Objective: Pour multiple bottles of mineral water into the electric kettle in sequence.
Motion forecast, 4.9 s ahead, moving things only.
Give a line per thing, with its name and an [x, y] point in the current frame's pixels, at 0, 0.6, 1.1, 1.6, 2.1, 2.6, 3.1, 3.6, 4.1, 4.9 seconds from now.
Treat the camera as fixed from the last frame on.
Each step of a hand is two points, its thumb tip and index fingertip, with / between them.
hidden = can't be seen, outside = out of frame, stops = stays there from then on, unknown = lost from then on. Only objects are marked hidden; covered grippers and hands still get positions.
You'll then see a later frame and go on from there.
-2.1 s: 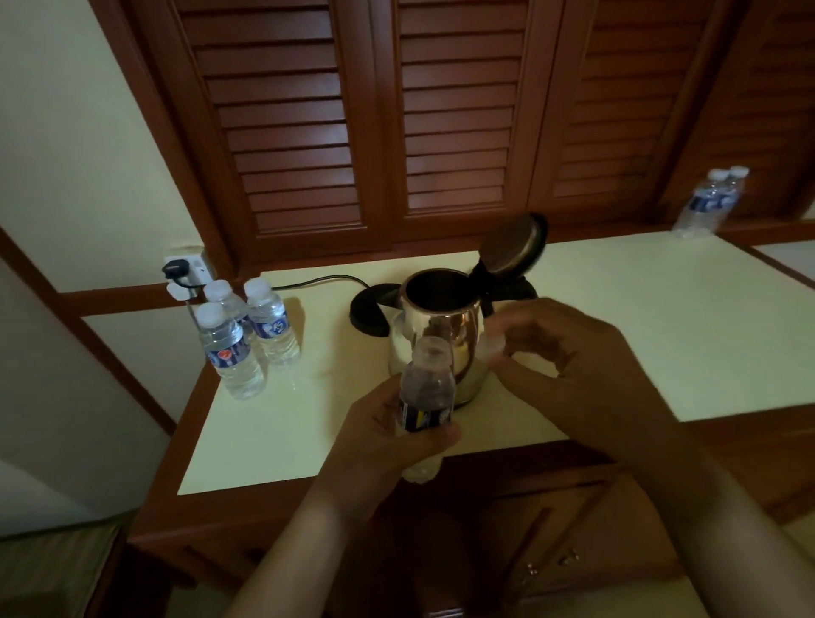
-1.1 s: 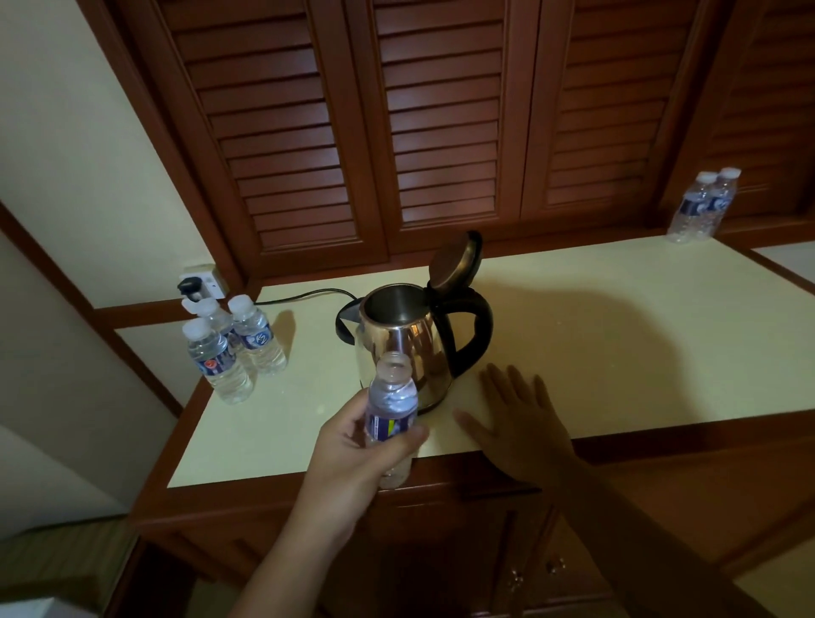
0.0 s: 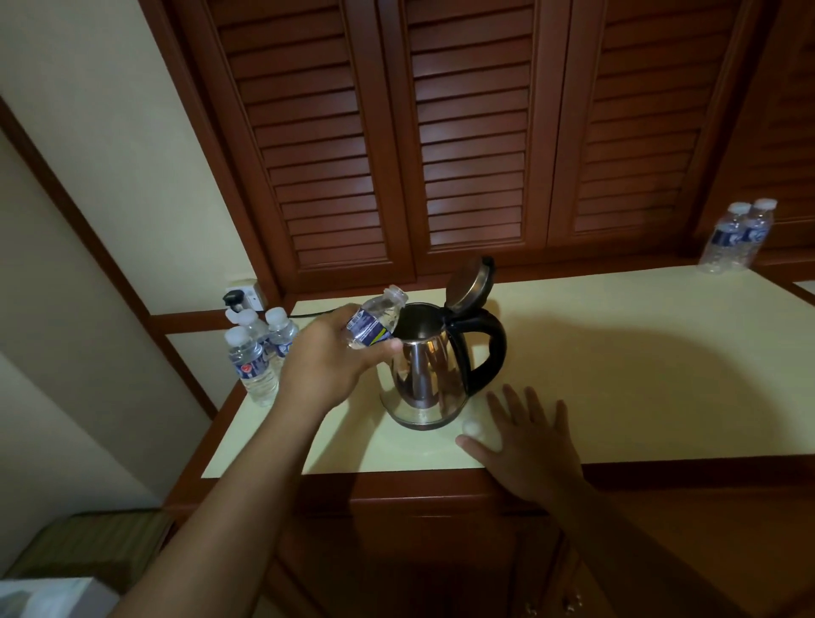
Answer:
clear water bottle with blue label: [365, 326] [355, 327] [364, 322] [368, 313] [363, 297] [365, 322] [389, 425] [369, 414] [374, 437] [548, 393]
white bottle cap: [471, 427] [471, 427] [471, 427] [471, 427] [471, 427] [489, 423] [445, 392] [429, 389] [416, 405] hidden
left hand: [402, 338]/[373, 321] [382, 342]/[355, 304] [361, 339]/[360, 294] [347, 338]/[361, 292] [357, 327]/[381, 289] [365, 342]/[354, 299] [413, 451]/[402, 392] [406, 445]/[403, 386] [411, 461]/[430, 428] [591, 416]/[565, 379]
right hand: [464, 436]/[491, 388] [465, 434]/[490, 387] [468, 432]/[492, 389] [471, 432]/[486, 395] [476, 435]/[477, 416] [484, 432]/[492, 423] [445, 410]/[446, 381] [442, 410]/[432, 369] [446, 425]/[425, 385] [587, 334]/[618, 401]

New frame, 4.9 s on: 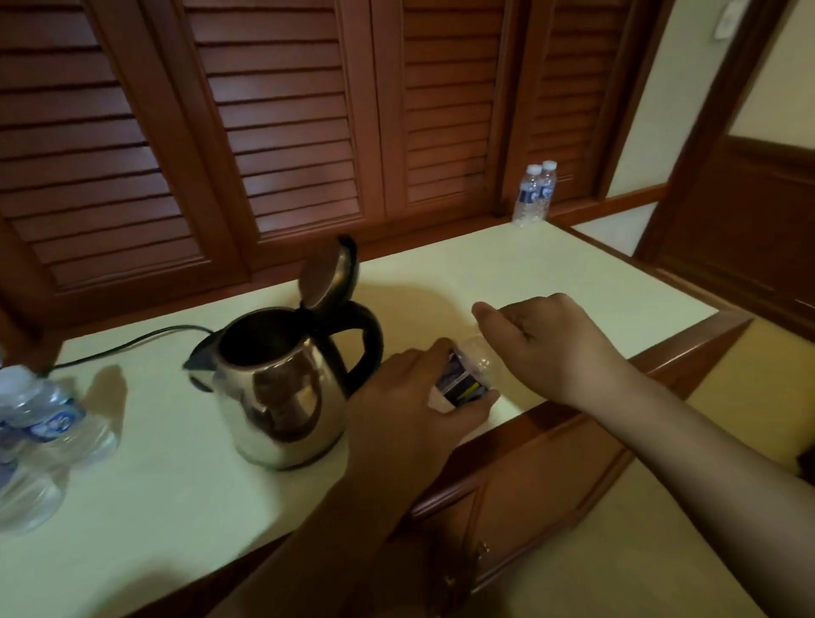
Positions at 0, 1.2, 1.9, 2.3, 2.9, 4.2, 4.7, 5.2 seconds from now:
clear water bottle with blue label: [457, 385] [605, 225] [571, 201] [561, 204] stops
white bottle cap: hidden [634, 174] [578, 168] [569, 174] stops
clear water bottle with blue label: [15, 484] [15, 484] [15, 484] [15, 484] [15, 484] [15, 484] outside [136, 470]
white bottle cap: outside outside outside outside outside outside outside [52, 404]
left hand: [497, 392]/[459, 359] [608, 250]/[602, 236] [585, 214]/[566, 205] [575, 216]/[553, 212] [540, 239]/[544, 226] outside outside [152, 481]/[109, 450]
right hand: [474, 305]/[518, 370] [626, 183]/[606, 179] [608, 252]/[580, 255] [621, 236]/[576, 250] [569, 235]/[546, 231] outside outside outside/[56, 422]

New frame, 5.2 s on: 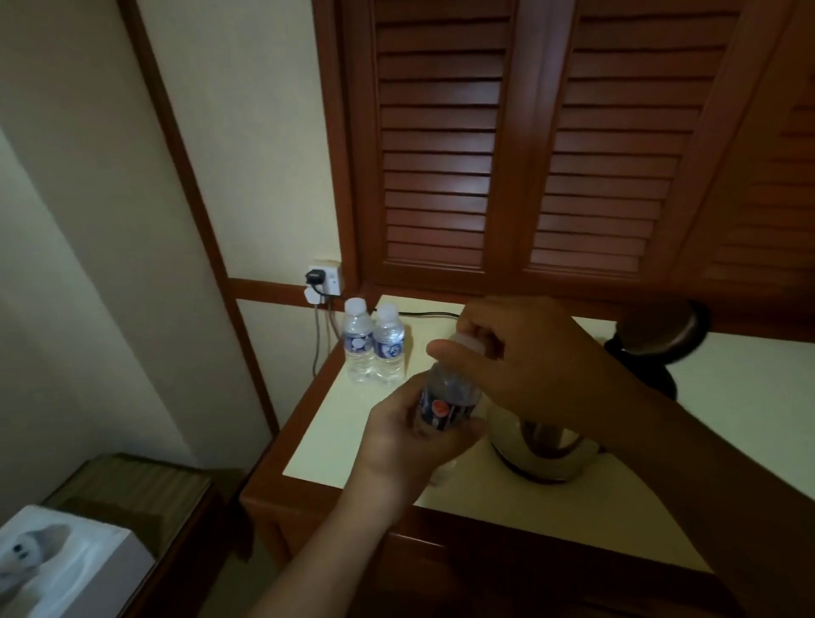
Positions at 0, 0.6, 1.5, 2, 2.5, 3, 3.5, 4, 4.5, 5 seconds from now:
clear water bottle with blue label: [444, 410] [580, 463] [556, 478] [532, 383] [513, 346] [510, 338] [517, 332] [515, 316] [535, 304] [577, 414]
white bottle cap: [466, 345] [668, 386] [641, 472] [630, 506] [630, 506] [630, 506] [630, 506] [630, 506] [647, 496] [691, 440]
left hand: [480, 427]/[468, 391] [609, 491]/[609, 452] [585, 501]/[575, 454] [566, 403]/[554, 369] [551, 374]/[519, 314] [534, 362]/[532, 299] [518, 352]/[542, 302] [506, 343]/[549, 304] [514, 334]/[554, 314] [592, 442]/[587, 363]
right hand: [431, 346]/[462, 357] [665, 405]/[638, 364] [618, 494]/[655, 447] [611, 500]/[642, 448] [611, 500]/[642, 447] [612, 502]/[634, 449] [618, 505]/[617, 463] [633, 507]/[609, 474] [633, 503]/[630, 488] [645, 450]/[648, 420]

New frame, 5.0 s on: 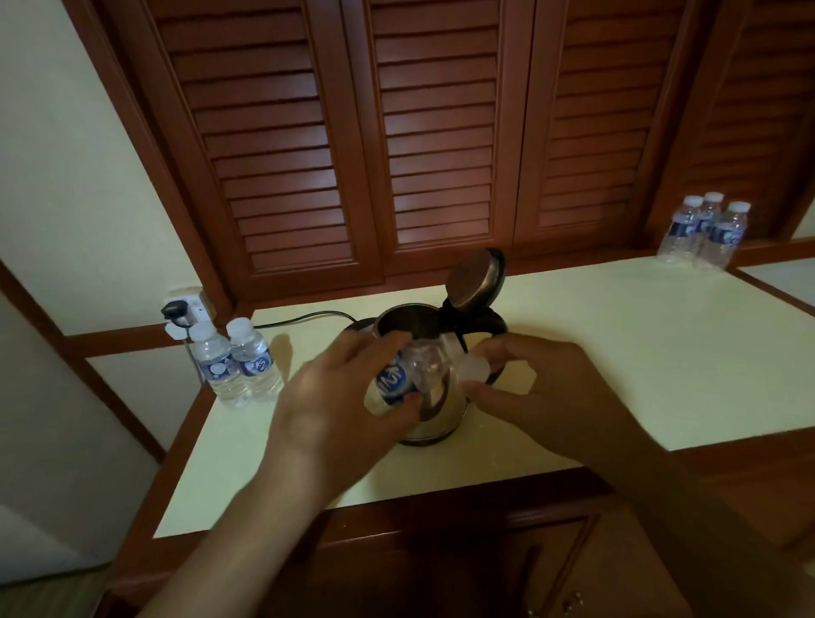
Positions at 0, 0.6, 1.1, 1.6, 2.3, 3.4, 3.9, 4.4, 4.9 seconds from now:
clear water bottle with blue label: [402, 376] [514, 391] [711, 340] [781, 301] [734, 252] [704, 241] stops
white bottle cap: [472, 370] [576, 343] outside [778, 232] [750, 217] [715, 212] stops
left hand: [421, 397]/[406, 327] [539, 415]/[549, 377] [751, 345]/[748, 332] outside/[773, 265] [762, 267]/[740, 253] [731, 281]/[721, 269] [603, 338]/[601, 302] [416, 408]/[400, 371] [218, 377]/[211, 356]
right hand: [466, 388]/[466, 361] [575, 368]/[549, 336] [767, 275]/[765, 277] [810, 247]/[807, 282] [806, 312]/[769, 331] [791, 304]/[767, 295] [642, 320]/[618, 299] [481, 386]/[450, 359] [240, 339]/[233, 326]

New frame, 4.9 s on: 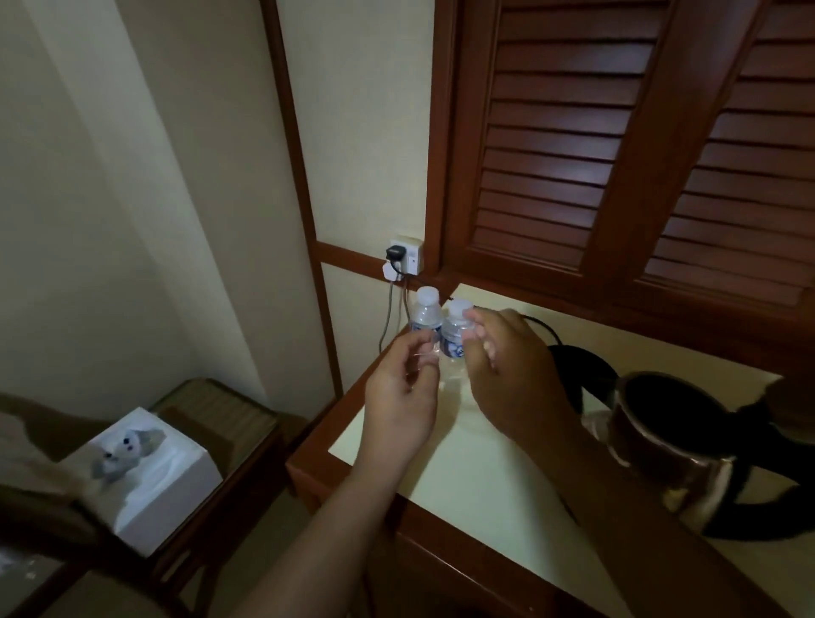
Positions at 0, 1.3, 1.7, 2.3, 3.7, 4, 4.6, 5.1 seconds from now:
clear water bottle with blue label: [456, 342] hidden hidden [600, 548] [574, 367] [567, 354] [581, 343] [590, 318]
white bottle cap: [460, 308] hidden hidden [729, 598] hidden hidden hidden hidden
right hand: [472, 332]/[466, 311] [667, 339]/[732, 433] unknown

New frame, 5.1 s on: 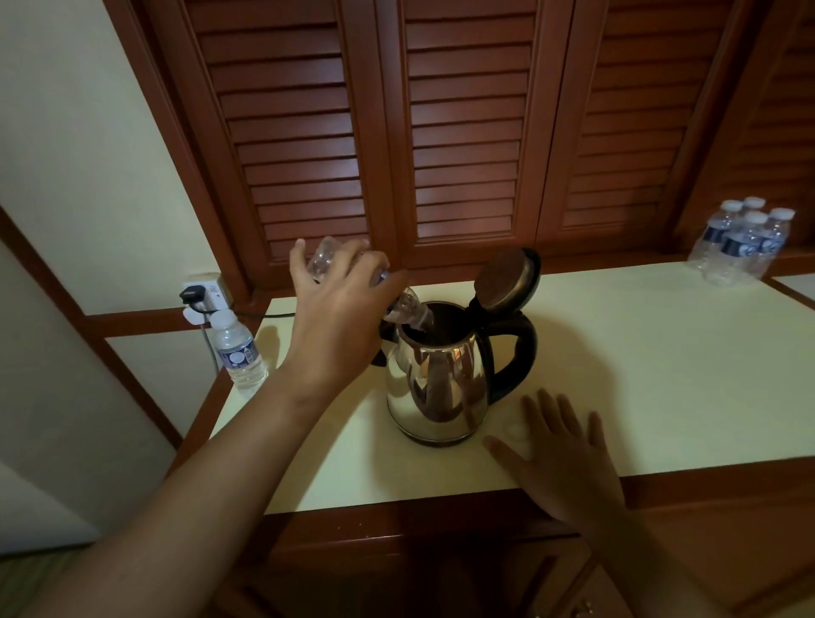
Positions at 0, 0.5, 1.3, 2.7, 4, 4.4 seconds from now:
clear water bottle with blue label: [369, 283] [379, 274] [426, 395] outside outside [796, 261]
white bottle cap: hidden hidden [531, 415] outside outside [806, 229]
left hand: [357, 324]/[391, 282] [371, 296]/[406, 279] [452, 429]/[434, 373] outside outside outside/[789, 271]
right hand: [496, 438]/[527, 388] [500, 436]/[528, 391] [528, 413]/[517, 402] outside outside outside

